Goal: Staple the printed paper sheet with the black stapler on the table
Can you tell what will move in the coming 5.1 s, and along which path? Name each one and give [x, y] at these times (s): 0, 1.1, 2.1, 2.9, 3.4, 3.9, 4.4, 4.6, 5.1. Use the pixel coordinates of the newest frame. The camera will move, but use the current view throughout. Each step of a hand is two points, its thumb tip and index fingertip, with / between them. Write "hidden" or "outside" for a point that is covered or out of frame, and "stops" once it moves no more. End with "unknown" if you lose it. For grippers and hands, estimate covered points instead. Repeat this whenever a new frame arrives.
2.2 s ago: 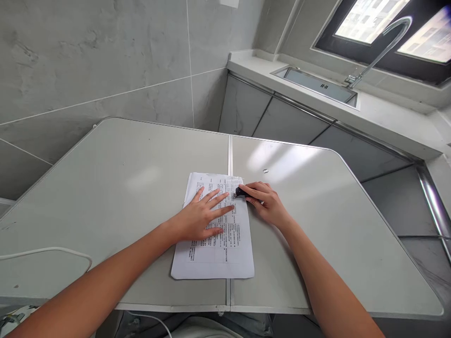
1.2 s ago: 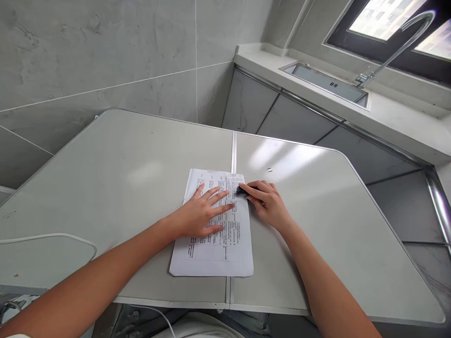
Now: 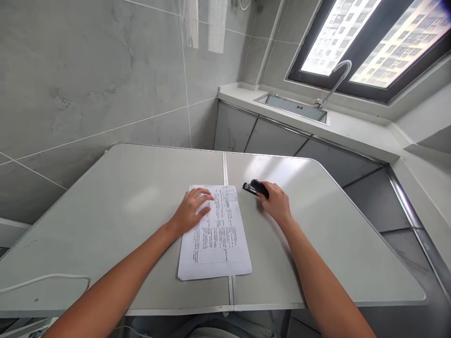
black stapler with orange button: [256, 189] [231, 224] [261, 230] [261, 230] [259, 248] [245, 248] [199, 244] [184, 241] [187, 240]
printed paper sheets: [214, 230] [238, 233] [268, 233] [268, 233] [261, 243] [249, 247] [212, 251] [198, 250] [194, 247]
left hand: [211, 207]/[214, 205] [157, 175]/[153, 190] [148, 174]/[144, 188] [151, 174]/[147, 188] [154, 174]/[148, 188] [154, 174]/[149, 188] [154, 174]/[149, 188] [155, 173]/[149, 187] [160, 173]/[153, 188]
right hand: [262, 192]/[260, 185] [235, 231]/[231, 225] [290, 188]/[291, 193] [281, 192]/[279, 195] [269, 254]/[249, 251] [257, 264]/[233, 249] [202, 259]/[185, 241] [184, 257]/[170, 240] [256, 183]/[247, 180]

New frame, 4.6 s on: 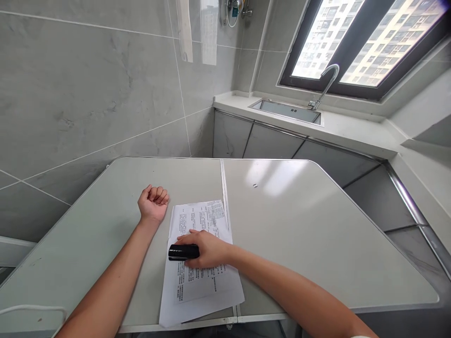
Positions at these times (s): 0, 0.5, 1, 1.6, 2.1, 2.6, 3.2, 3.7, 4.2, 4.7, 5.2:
black stapler with orange button: [185, 252] [188, 251] [188, 251] [188, 251] [188, 251] [188, 251] [188, 251] [188, 251] [188, 251] [188, 251] [218, 231]
printed paper sheets: [200, 260] [196, 257] [196, 257] [196, 257] [196, 257] [196, 257] [197, 254] [210, 247] [218, 242] [227, 237] [228, 237]
small strip of staples: [255, 185] [251, 185] [225, 183] [188, 186] stops
left hand: [154, 186]/[149, 200] [159, 185]/[153, 201] [161, 186]/[155, 201] [160, 185]/[156, 201] [167, 185]/[165, 202] [194, 205]/[194, 204] [193, 201]/[192, 204] [188, 198]/[189, 195] [195, 207]/[197, 208] [198, 216]/[204, 214] [199, 217]/[206, 217]
right hand: [185, 269]/[171, 252] [254, 188]/[245, 186] [227, 185]/[222, 180] [206, 184]/[201, 183] [273, 191]/[271, 191] [262, 194]/[259, 194] [219, 227]/[220, 227] [232, 222]/[231, 225] [245, 225]/[246, 223] [251, 216]/[251, 218] [225, 235]/[222, 229]

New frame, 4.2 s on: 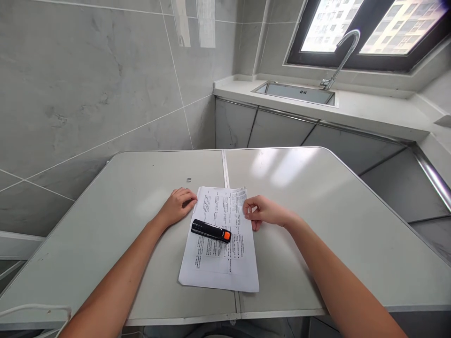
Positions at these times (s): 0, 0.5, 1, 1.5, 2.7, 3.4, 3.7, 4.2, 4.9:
black stapler with orange button: [211, 231] [211, 231] [221, 224] [220, 207] [221, 207] [220, 207] [220, 206] [214, 213] [219, 209]
printed paper sheets: [220, 237] [230, 231] stops
left hand: [195, 201]/[198, 202] [199, 210]/[205, 208] [200, 212]/[207, 211] [199, 212]/[198, 208] [209, 216]/[204, 211] [210, 215]/[202, 212] [210, 219]/[204, 209] [190, 189]/[200, 190] [177, 186]/[181, 189]
right hand: [248, 219]/[249, 217] [254, 209]/[255, 211] [227, 230]/[223, 224] [225, 210]/[221, 204] [243, 198]/[257, 209] [238, 200]/[245, 211] [222, 210]/[221, 202] [220, 231]/[206, 231] [223, 214]/[224, 208]

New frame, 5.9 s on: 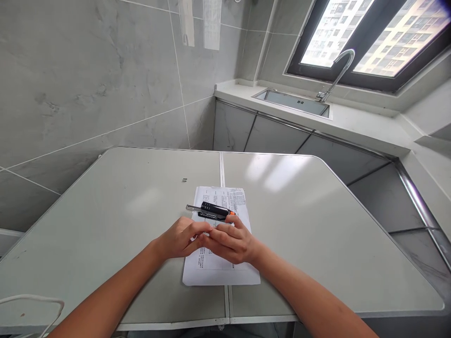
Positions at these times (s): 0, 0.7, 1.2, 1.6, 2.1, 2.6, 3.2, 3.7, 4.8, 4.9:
black stapler with orange button: [216, 211] [216, 211] [216, 211] [216, 211] [214, 211] [217, 210] [218, 212] [218, 211] [213, 220] [212, 218]
left hand: [206, 236]/[213, 230] [178, 190]/[181, 189] [182, 191]/[189, 187] [184, 191]/[189, 193] [191, 196]/[196, 192] [198, 215]/[203, 215] [200, 216]/[203, 216] [202, 215]/[204, 214] [196, 212]/[192, 221] [195, 211]/[193, 219]
right hand: [209, 238]/[204, 245] [260, 186]/[260, 190] [262, 187]/[258, 183] [248, 193]/[240, 191] [216, 219]/[211, 207] [220, 216]/[215, 208] [220, 216]/[215, 209] [220, 216]/[216, 209] [217, 224]/[211, 216] [216, 224]/[210, 216]

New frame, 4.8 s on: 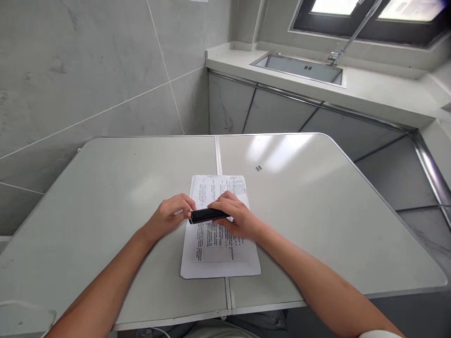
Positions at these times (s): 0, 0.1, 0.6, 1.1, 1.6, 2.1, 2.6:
black stapler with orange button: [209, 215] [209, 213] [270, 174] [259, 190] [248, 189] [244, 190] [242, 191]
left hand: [189, 208]/[186, 218] [189, 207]/[187, 216] [208, 222]/[214, 202] [206, 222]/[211, 202] [208, 225]/[213, 206] stops
right hand: [214, 219]/[207, 211] [213, 220]/[206, 212] [269, 178]/[269, 170] [257, 194]/[253, 187] [247, 192]/[237, 183] [246, 192]/[234, 185] [245, 192]/[231, 190]

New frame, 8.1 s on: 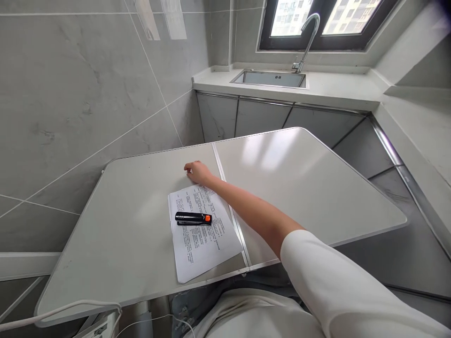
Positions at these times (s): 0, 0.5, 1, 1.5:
right hand: [184, 175]/[185, 169] [222, 164]/[218, 163] [252, 171]/[247, 171] [243, 177]/[240, 179]

